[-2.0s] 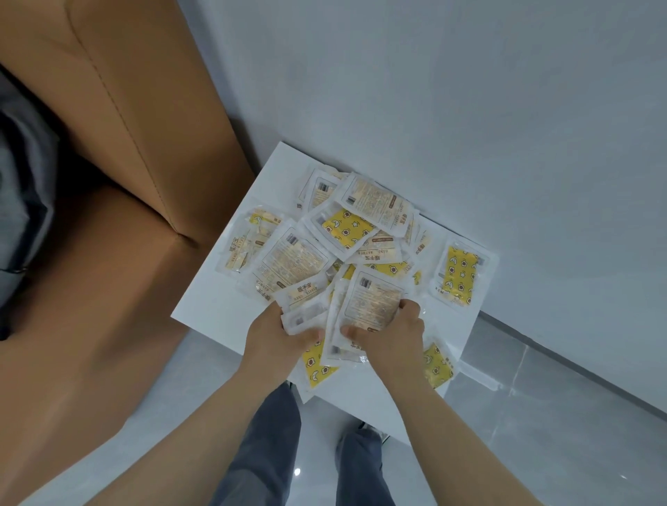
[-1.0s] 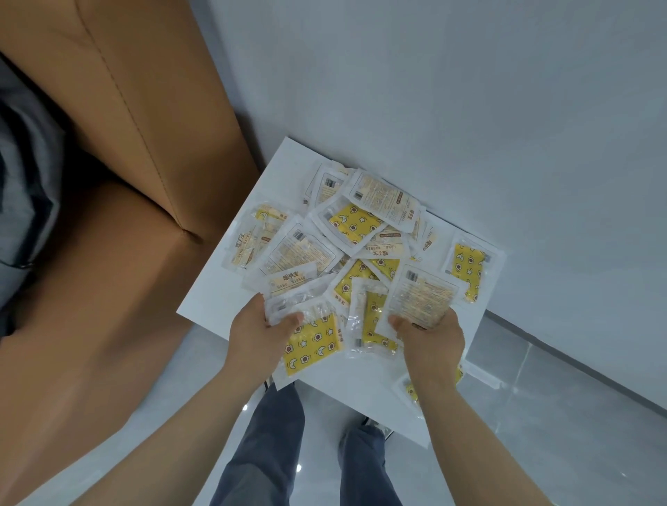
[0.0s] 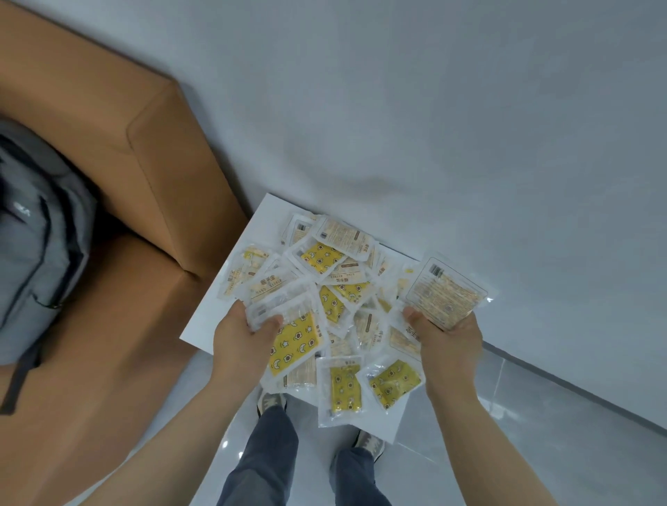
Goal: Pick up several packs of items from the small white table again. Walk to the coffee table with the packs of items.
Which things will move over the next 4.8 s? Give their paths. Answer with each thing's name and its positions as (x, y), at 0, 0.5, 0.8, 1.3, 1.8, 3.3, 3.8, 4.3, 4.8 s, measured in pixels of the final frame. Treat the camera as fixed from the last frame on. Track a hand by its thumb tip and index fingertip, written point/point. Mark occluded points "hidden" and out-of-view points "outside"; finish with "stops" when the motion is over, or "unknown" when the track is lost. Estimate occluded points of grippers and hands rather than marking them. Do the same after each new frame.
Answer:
bunch of clear packets with yellow patterned front: (286, 326) (346, 344) (485, 319) hidden hidden hidden hidden hidden hidden
bunch of clear packets with beige label front: (440, 299) (577, 306) outside hidden hidden hidden hidden hidden hidden
left hand: (275, 314)/(265, 300) (337, 324)/(321, 307) (471, 289)/(476, 246) unknown
right hand: (406, 309)/(427, 293) (529, 322)/(560, 292) outside unknown

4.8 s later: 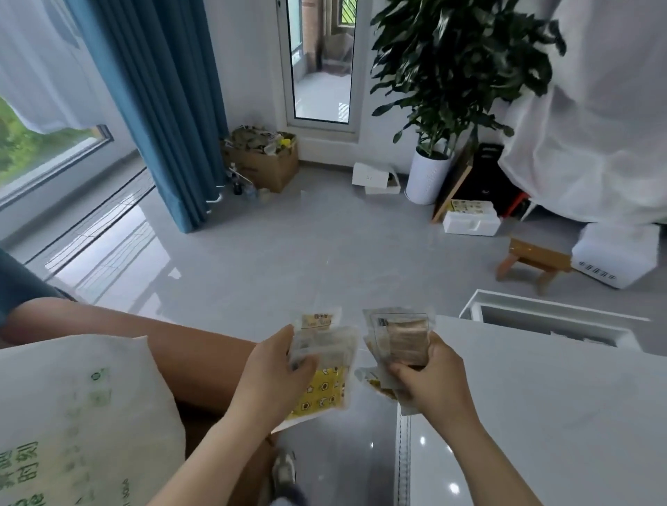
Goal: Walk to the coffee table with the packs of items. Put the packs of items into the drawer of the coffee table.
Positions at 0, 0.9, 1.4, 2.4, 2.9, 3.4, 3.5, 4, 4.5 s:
bunch of clear packets with yellow patterned front: (321, 367) (380, 232) (423, 202) (510, 174) (557, 176) (599, 200) (606, 208) (623, 240) (589, 290)
bunch of clear packets with beige label front: (400, 346) (430, 240) (469, 222) (547, 196) (580, 198) (596, 221) (599, 227) (599, 255) (565, 294)
left hand: (308, 358)/(319, 348) (376, 214)/(376, 213) (424, 183)/(427, 182) (517, 161)/(525, 161) (568, 167)/(577, 172) (613, 196)/(618, 204) (619, 205)/(623, 211) (636, 241)/(638, 240) (603, 292)/(604, 296)
right hand: (386, 362)/(393, 342) (417, 236)/(427, 227) (464, 222)/(467, 219) (535, 200)/(541, 198) (561, 209)/(572, 208) (577, 226)/(585, 231) (583, 232)/(588, 238) (588, 256)/(590, 262) (557, 289)/(562, 294)

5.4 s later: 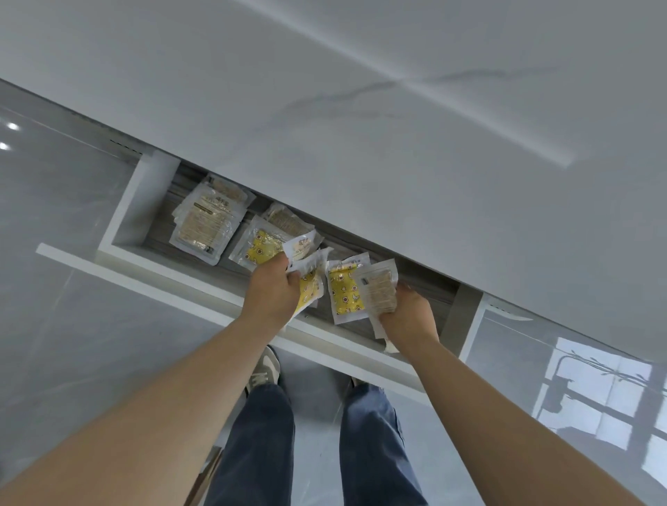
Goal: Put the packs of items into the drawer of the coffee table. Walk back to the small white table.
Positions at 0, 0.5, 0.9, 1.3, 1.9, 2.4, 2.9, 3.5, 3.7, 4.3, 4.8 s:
bunch of clear packets with yellow patterned front: (306, 273) (328, 283) (326, 282) (331, 293) hidden hidden hidden hidden hidden hidden hidden
bunch of clear packets with beige label front: (367, 290) (376, 298) (379, 300) (394, 313) hidden hidden hidden hidden hidden hidden hidden
left hand: (293, 267)/(289, 267) (317, 278)/(305, 274) (303, 275)/(288, 257) (314, 282)/(302, 259) unknown
right hand: (388, 306)/(386, 302) (403, 316)/(406, 298) (402, 326)/(402, 304) (422, 335)/(423, 291) unknown

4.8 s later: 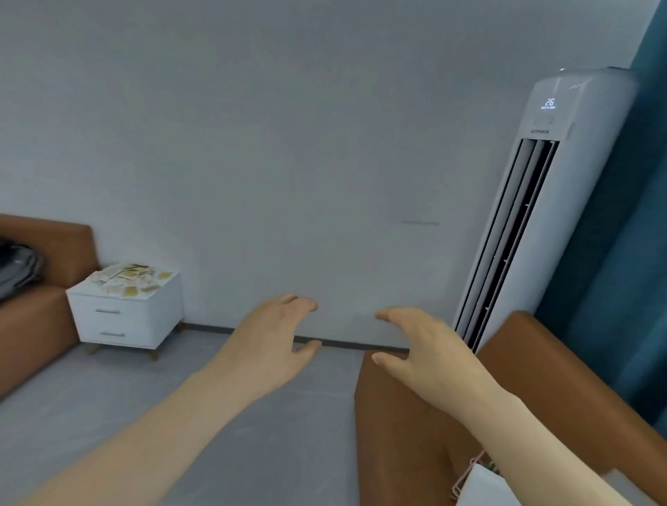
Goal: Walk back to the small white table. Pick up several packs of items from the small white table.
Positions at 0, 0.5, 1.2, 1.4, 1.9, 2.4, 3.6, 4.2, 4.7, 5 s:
left hand: (322, 335)/(321, 299) (302, 251)/(298, 232) (207, 210)/(202, 199) (190, 206)/(186, 196) (155, 199)/(150, 192) (111, 200)/(108, 195) (112, 248)/(112, 248) (121, 281)/(117, 277) (126, 292)/(116, 286) (125, 289)/(118, 286)
right hand: (373, 345)/(371, 302) (331, 253)/(327, 231) (231, 210)/(226, 197) (213, 206)/(209, 195) (179, 199)/(175, 191) (133, 201)/(132, 195) (136, 245)/(140, 244) (146, 281)/(150, 279) (145, 288)/(154, 282) (143, 281)/(149, 278)

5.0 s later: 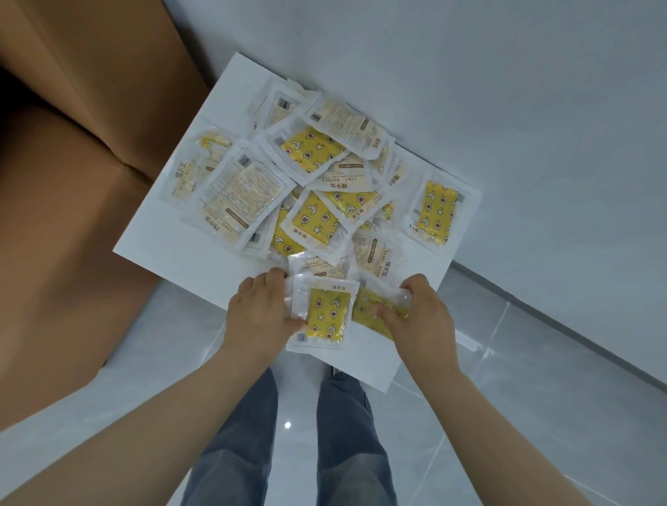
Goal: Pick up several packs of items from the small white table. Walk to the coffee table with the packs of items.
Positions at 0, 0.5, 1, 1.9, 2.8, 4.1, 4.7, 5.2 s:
bunch of clear packets with yellow patterned front: (323, 313) (285, 300) (284, 301) hidden hidden hidden hidden hidden
bunch of mixed beige and yellow packets: (379, 306) (354, 286) (343, 289) hidden hidden hidden hidden hidden
left hand: (311, 325)/(284, 283) (261, 302)/(252, 292) (261, 302)/(254, 287) unknown
right hand: (376, 304)/(399, 295) (328, 287)/(394, 254) (330, 284)/(352, 275) unknown

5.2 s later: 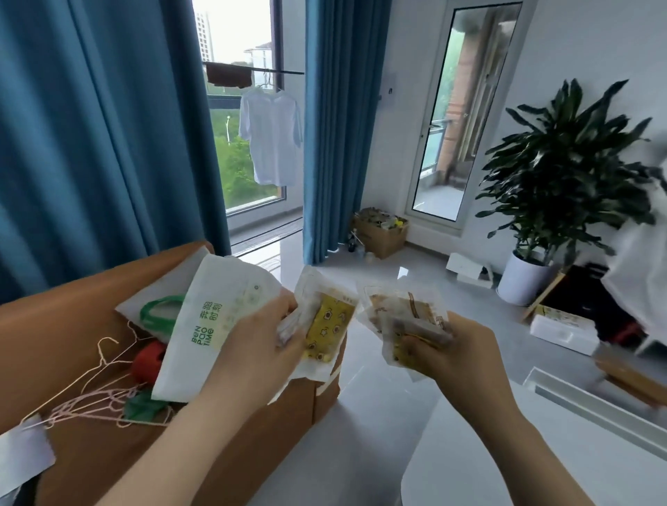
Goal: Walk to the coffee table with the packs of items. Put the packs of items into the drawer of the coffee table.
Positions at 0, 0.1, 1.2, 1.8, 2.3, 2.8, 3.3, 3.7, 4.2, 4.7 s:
bunch of clear packets with yellow patterned front: (323, 327) (325, 304) (440, 251) (473, 239) (517, 241) (541, 239) (593, 254) (634, 276) outside (651, 364)
bunch of mixed beige and yellow packets: (404, 324) (398, 308) (474, 267) (498, 252) (539, 260) (552, 261) (600, 279) (634, 300) (648, 328) (612, 366)
left hand: (301, 324)/(308, 321) (305, 299)/(307, 293) (431, 246)/(436, 245) (465, 235)/(470, 235) (509, 236)/(516, 237) (538, 235)/(544, 236) (590, 250)/(596, 251) (633, 273)/(639, 273) outside (659, 364)/(660, 367)
right hand: (409, 344)/(418, 345) (402, 324)/(409, 327) (475, 270)/(479, 274) (496, 249)/(497, 259) (538, 266)/(541, 262) (551, 263)/(547, 262) (594, 279)/(590, 281) (626, 300)/(623, 297) (641, 324)/(637, 324) (607, 366)/(604, 357)

